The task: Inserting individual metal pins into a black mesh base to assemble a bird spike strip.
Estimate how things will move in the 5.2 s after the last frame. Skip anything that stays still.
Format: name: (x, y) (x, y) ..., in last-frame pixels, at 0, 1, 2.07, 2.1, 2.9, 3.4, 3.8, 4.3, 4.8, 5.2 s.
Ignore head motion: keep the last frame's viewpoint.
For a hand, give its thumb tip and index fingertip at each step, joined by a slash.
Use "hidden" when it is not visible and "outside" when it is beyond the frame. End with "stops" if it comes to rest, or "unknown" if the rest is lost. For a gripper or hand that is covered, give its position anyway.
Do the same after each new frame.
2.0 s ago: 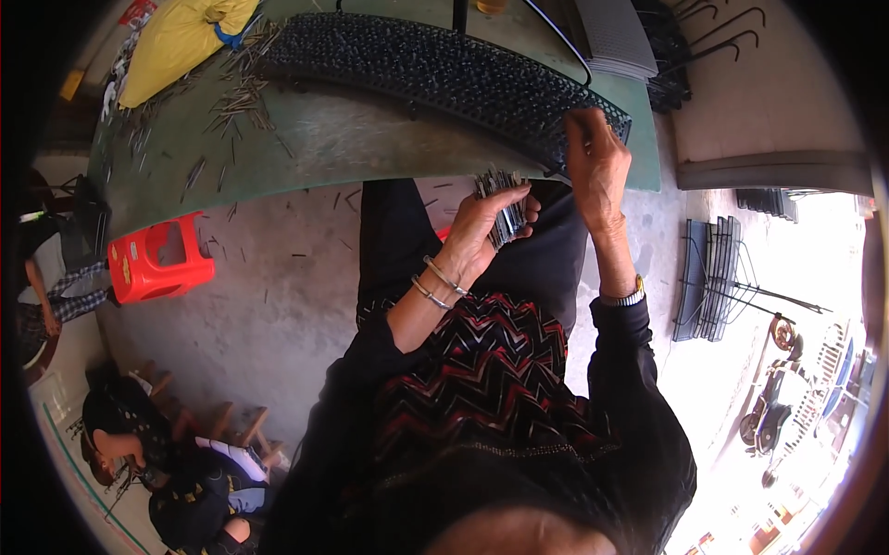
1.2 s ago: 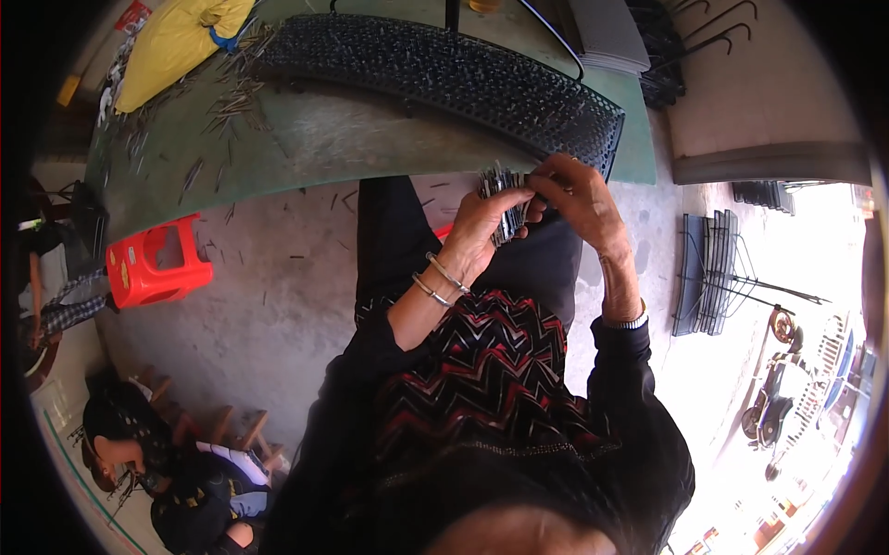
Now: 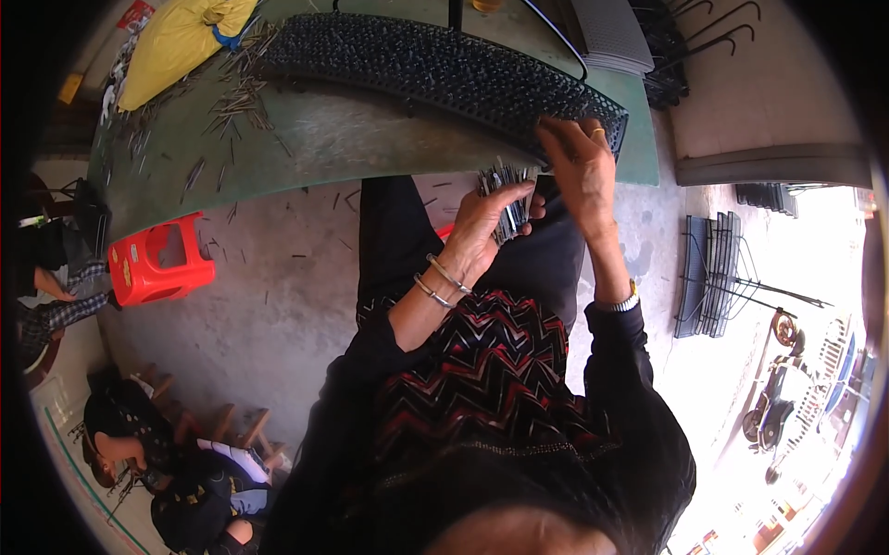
left hand: (524, 183)/(533, 183) (528, 175)/(543, 177) (537, 188)/(544, 186) (536, 188)/(543, 185) (541, 194)/(547, 194) (529, 183)/(542, 181) (536, 188)/(536, 191) (536, 190)/(540, 191) (538, 192)/(543, 190) (532, 186)/(539, 186)
right hand: (551, 138)/(552, 130) (607, 129)/(605, 126) (582, 138)/(580, 126) (580, 145)/(577, 133) (555, 189)/(554, 188) (595, 123)/(594, 119) (584, 122)/(581, 116) (573, 126)/(571, 117) (556, 184)/(551, 181) (588, 123)/(590, 118)

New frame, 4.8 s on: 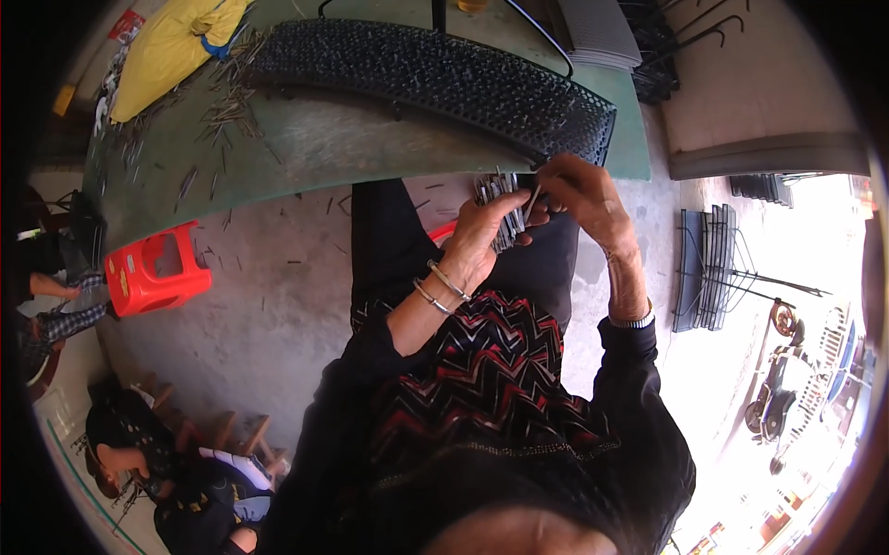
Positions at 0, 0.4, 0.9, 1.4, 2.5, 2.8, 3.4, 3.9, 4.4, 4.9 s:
right hand: (545, 182)/(541, 180) (576, 120)/(578, 115) (559, 127)/(557, 118) (541, 178)/(536, 177) (540, 183)/(539, 177) (572, 131)/(575, 128) (551, 130)/(551, 122) (542, 184)/(537, 179) (566, 122)/(567, 117) (554, 132)/(553, 120)

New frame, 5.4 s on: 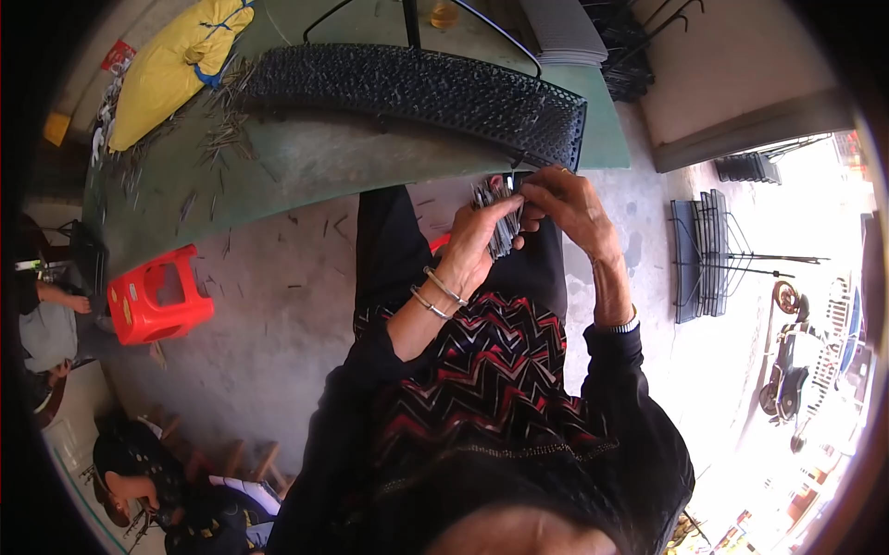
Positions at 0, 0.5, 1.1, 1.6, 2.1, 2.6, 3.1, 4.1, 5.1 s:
bundle of metal pins: (499, 216) (503, 216) (515, 197) (516, 188) (521, 173) (520, 179) (536, 192) (535, 189) (528, 182)
left hand: (517, 195)/(525, 195) (523, 196)/(530, 199) (540, 179)/(540, 186) (538, 169)/(539, 176) (541, 154)/(545, 161) (545, 157)/(549, 161) (550, 169)/(561, 171) (555, 167)/(558, 174) (549, 160)/(552, 164)
right hand: (530, 187)/(527, 185) (538, 183)/(538, 188) (596, 124)/(596, 124) (577, 90)/(580, 87) (566, 96)/(570, 90) (574, 141)/(568, 142) (589, 98)/(590, 93) (592, 95)/(590, 91) (570, 139)/(567, 132)

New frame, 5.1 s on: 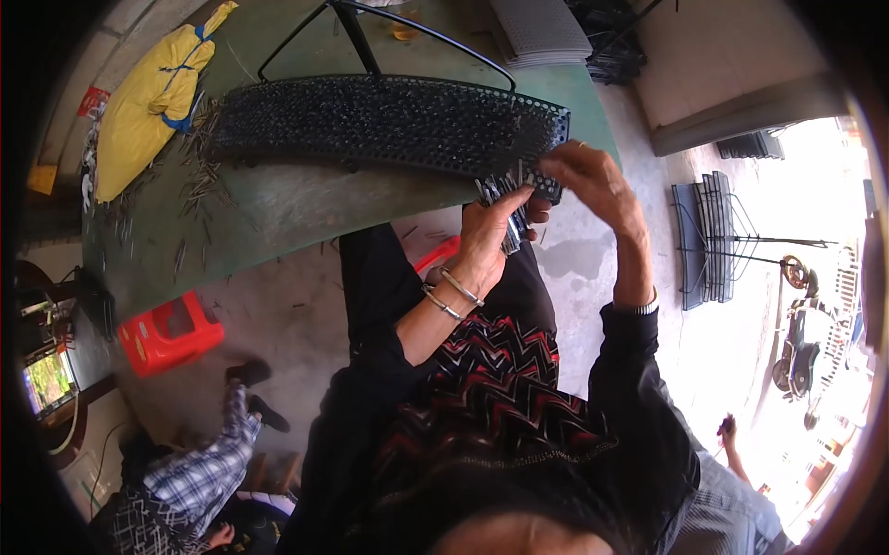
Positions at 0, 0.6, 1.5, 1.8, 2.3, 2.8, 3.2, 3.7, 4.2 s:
bundle of metal pins: (507, 212) (520, 219) (516, 217) (521, 218) (518, 216) (517, 219) (520, 217) (526, 214) (515, 214)
left hand: (528, 187)/(533, 189) (542, 194)/(547, 199) (541, 198)/(543, 200) (545, 201)/(548, 203) (543, 196)/(543, 201) (543, 198)/(542, 204) (542, 199)/(544, 202) (544, 196)/(549, 197) (539, 193)/(543, 194)
right hand: (551, 159)/(547, 149) (592, 108)/(594, 105) (561, 149)/(562, 143) (563, 167)/(559, 167) (591, 108)/(594, 106) (589, 111)/(589, 105) (579, 109)/(577, 102) (575, 117)/(575, 108) (580, 133)/(577, 131)

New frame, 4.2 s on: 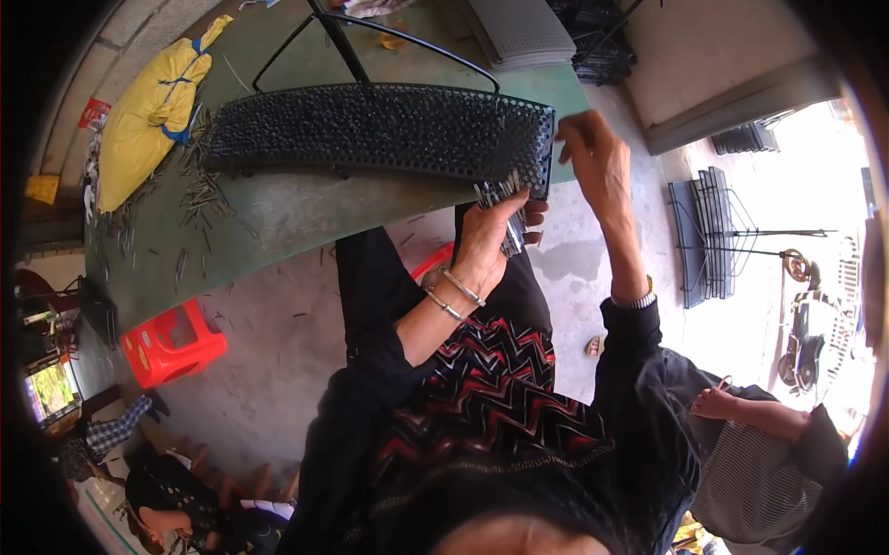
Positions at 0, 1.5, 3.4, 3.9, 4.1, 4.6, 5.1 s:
right hand: (566, 129)/(563, 127) (562, 120)/(562, 118) (561, 108)/(559, 101) (552, 110)/(552, 99) (555, 122)/(557, 110) (538, 175)/(536, 180) (538, 174)/(537, 175)

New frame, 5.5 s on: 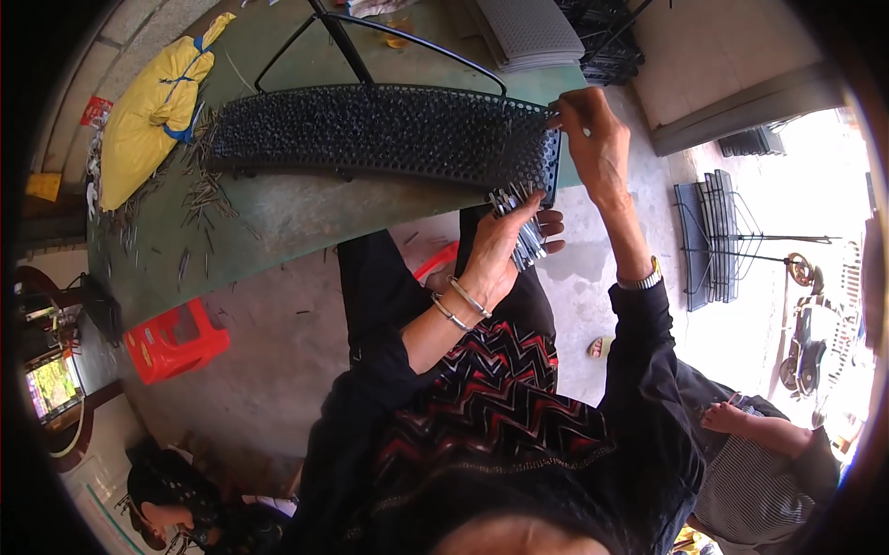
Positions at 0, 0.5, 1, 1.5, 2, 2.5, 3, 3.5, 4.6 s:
right hand: (565, 107)/(566, 101) (557, 104)/(559, 98) (553, 104)/(556, 99) (552, 106)/(556, 100) (548, 100)/(551, 95) (541, 109)/(537, 100) (540, 172)/(537, 165) (571, 110)/(575, 105) (537, 180)/(535, 175)

